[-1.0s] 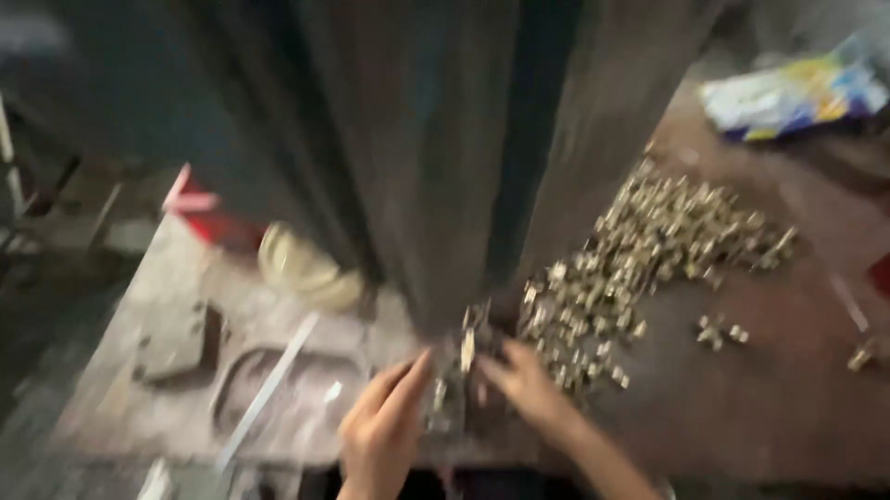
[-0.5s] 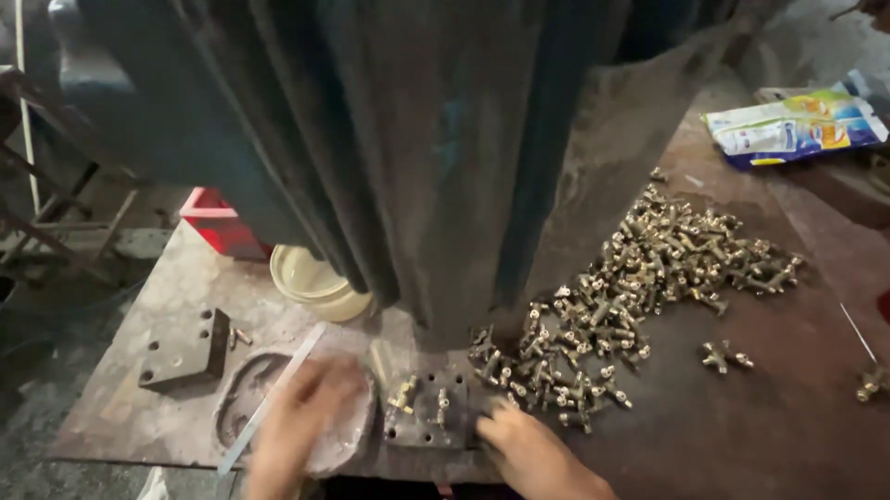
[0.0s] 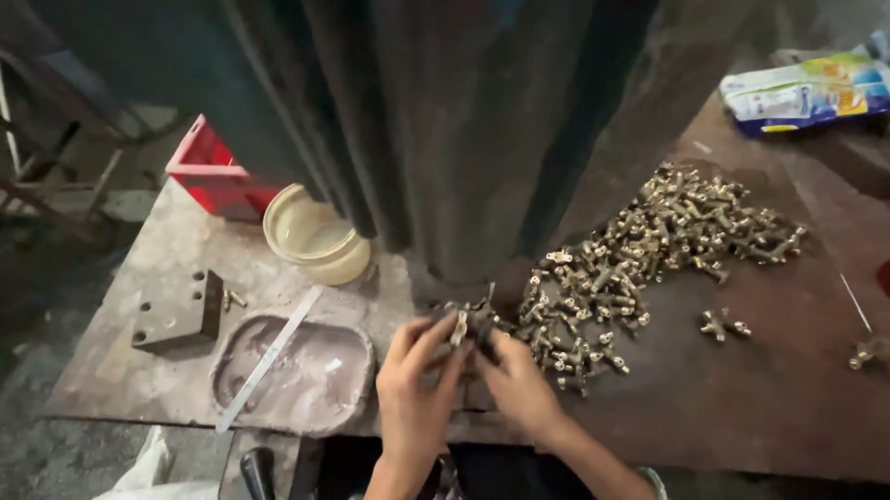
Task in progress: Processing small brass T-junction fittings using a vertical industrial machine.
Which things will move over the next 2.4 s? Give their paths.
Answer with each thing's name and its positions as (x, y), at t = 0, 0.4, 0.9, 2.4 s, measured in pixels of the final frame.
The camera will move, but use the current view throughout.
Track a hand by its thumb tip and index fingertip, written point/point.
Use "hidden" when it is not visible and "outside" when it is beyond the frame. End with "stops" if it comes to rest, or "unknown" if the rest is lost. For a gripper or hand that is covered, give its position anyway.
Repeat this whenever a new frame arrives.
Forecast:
brass T-junction fitting: (463, 328) (481, 311) (486, 313) (467, 315)
left hand: (466, 351)/(451, 314) (467, 361)/(467, 343) (595, 327)/(600, 318) (508, 388)/(510, 369)
right hand: (466, 350)/(457, 330) (479, 330)/(471, 327) (484, 331)/(474, 330) (472, 334)/(464, 329)

